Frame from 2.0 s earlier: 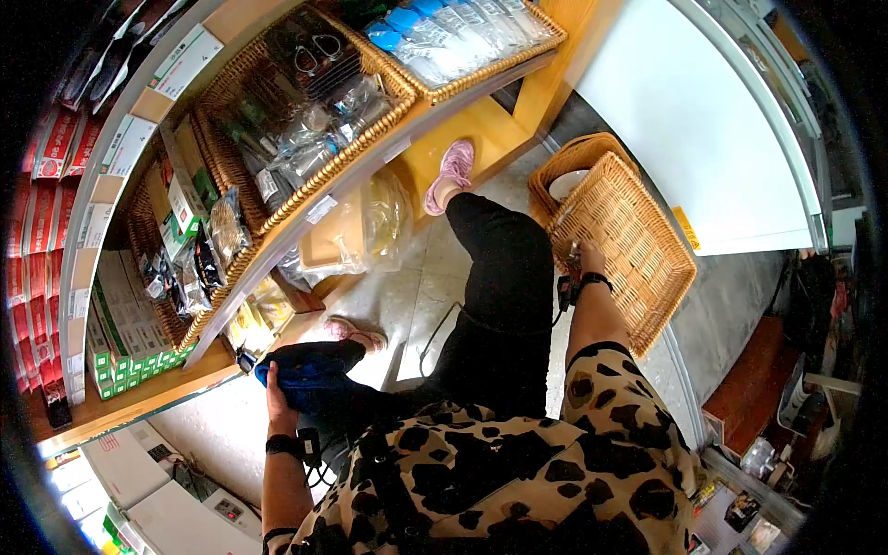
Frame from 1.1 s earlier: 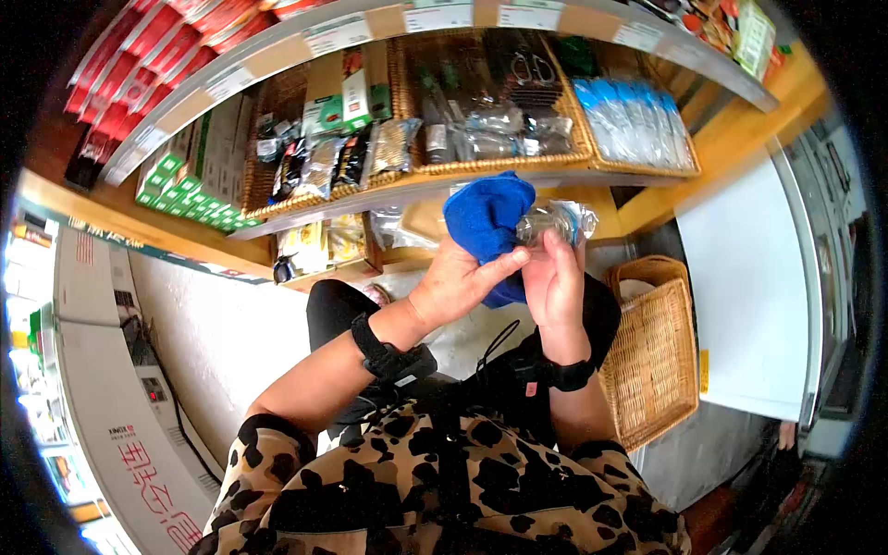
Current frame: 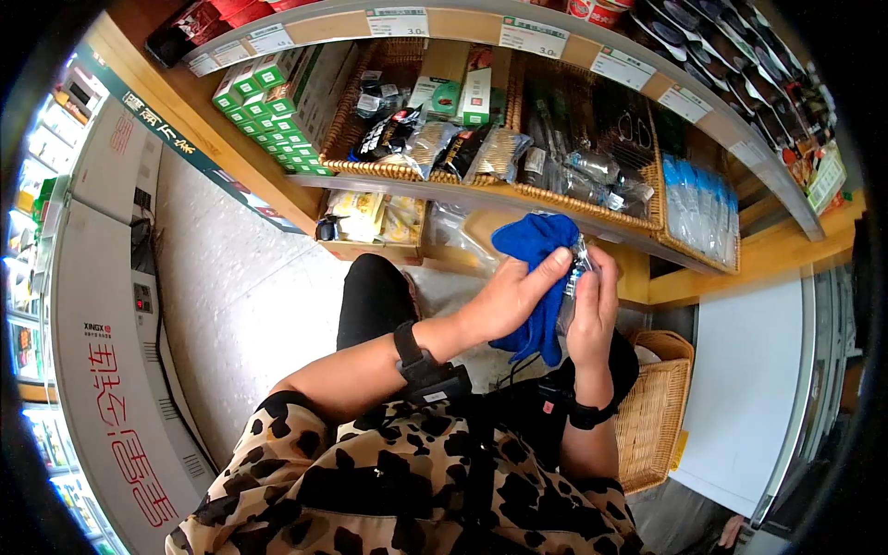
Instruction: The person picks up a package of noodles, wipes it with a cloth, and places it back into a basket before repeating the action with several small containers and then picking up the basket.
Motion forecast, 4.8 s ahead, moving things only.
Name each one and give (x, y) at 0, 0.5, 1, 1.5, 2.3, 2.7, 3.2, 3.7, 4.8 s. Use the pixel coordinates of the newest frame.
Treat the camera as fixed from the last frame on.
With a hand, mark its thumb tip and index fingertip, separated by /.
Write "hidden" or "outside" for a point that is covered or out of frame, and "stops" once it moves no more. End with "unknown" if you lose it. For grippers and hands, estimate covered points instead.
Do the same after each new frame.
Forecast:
blue cleaning cloth: (534, 271) (517, 255) (533, 245) (490, 315) (487, 272) (455, 300) (375, 275) (355, 282) (337, 267)
small plastic-wrapped shiny container: (576, 277) (567, 273) (560, 295) (529, 289) (539, 263) (499, 258) (441, 142) (403, 55) hidden
left hand: (568, 259)/(572, 250) (551, 262)/(553, 248) (555, 287)/(554, 261) (521, 227)/(556, 255) (512, 239)/(524, 247) (474, 237)/(496, 256) (371, 235)/(385, 244) (339, 249)/(349, 252) (324, 241)/(336, 243)
right hand: (589, 271)/(583, 247) (532, 300)/(592, 251) (526, 303)/(565, 260) (528, 317)/(550, 269) (518, 281)/(545, 242) (488, 275)/(507, 228) (445, 149)/(463, 110) (411, 40)/(420, 37) (385, 45)/(391, 38)

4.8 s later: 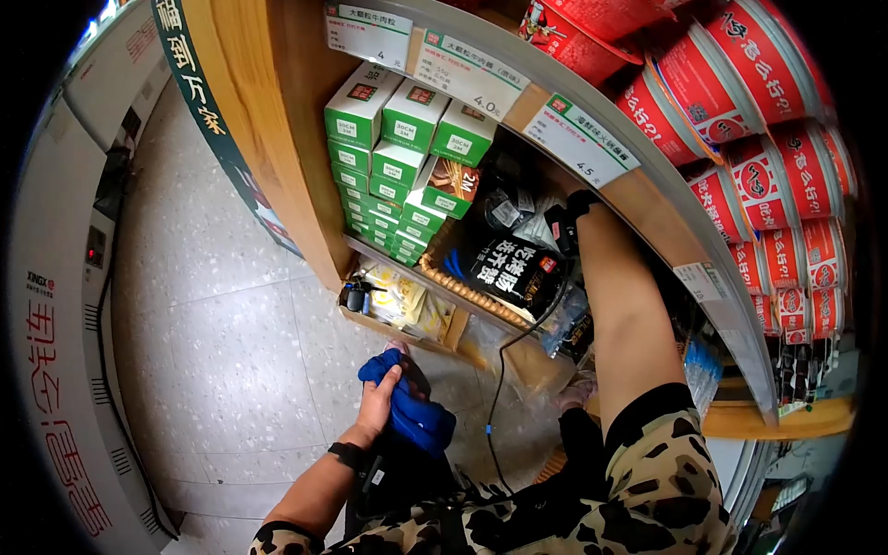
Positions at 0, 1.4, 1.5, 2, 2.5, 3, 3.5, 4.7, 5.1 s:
blue cleaning cloth: (409, 402) (415, 407) (416, 405) (431, 414) (449, 421) (528, 477) (581, 496) (626, 502) (592, 465)
left hand: (398, 366)/(407, 367) (403, 367)/(410, 366) (403, 366)/(410, 364) (419, 371)/(425, 373) (449, 377)/(450, 383) (557, 447)/(549, 456) (600, 493)/(586, 477) (622, 523)/(630, 506) (598, 432)/(618, 420)
right hand: (539, 135)/(545, 127) (559, 143)/(564, 134) (563, 149)/(567, 140) (648, 323)/(634, 306) (626, 503)/(621, 494) (606, 515)/(606, 496) (588, 494)/(595, 472) (631, 491)/(626, 483) (601, 462)/(595, 457)

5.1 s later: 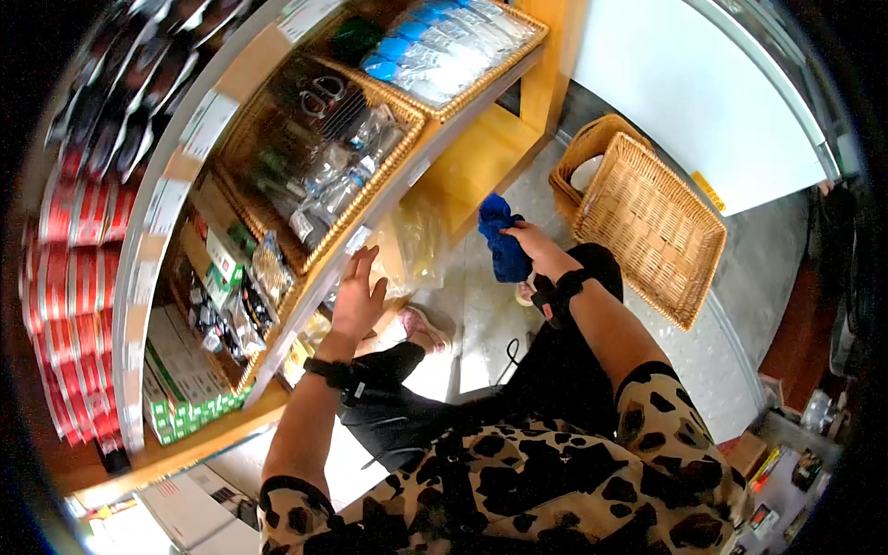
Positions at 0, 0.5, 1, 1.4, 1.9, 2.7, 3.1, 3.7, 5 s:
blue cleaning cloth: (502, 240) (513, 163) (516, 139) (481, 188) (487, 272) (450, 276) (396, 359) (403, 374) (448, 338)
empty rectangular wicker tray basket: (649, 230) (649, 230) (649, 230) (649, 230) (649, 230) (649, 230) (649, 230) (646, 226) (634, 175)
left hand: (381, 280)/(375, 248) (374, 259)/(360, 224) (374, 267)/(350, 237) (376, 264)/(356, 229) (377, 259)/(361, 223) (434, 273)/(421, 249) (379, 344)/(400, 334) (386, 360)/(402, 351) (438, 318)/(448, 303)
right hand: (500, 229)/(497, 229) (513, 160)/(526, 149) (517, 154)/(517, 139) (480, 198)/(472, 187) (484, 246)/(483, 248) (470, 254)/(452, 235) (648, 248)/(632, 241) (673, 305)/(658, 318) (689, 299)/(686, 287)

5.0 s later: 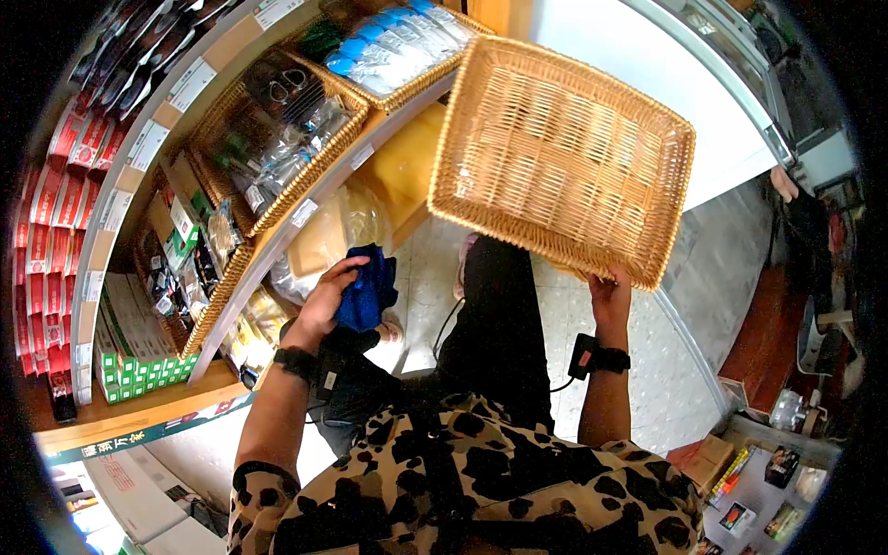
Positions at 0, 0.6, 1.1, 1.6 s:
blue cleaning cloth: (368, 289) (375, 320) (383, 315) (399, 226)
empty rectangular wicker tray basket: (562, 160) (487, 178) (509, 238) (512, 193)
left hand: (358, 267)/(370, 258) (372, 288)/(369, 277) (389, 280)/(398, 288) (406, 193)/(417, 207)
right hand: (614, 263)/(611, 253) (586, 279)/(575, 265) (632, 288)/(624, 281) (611, 227)/(605, 217)

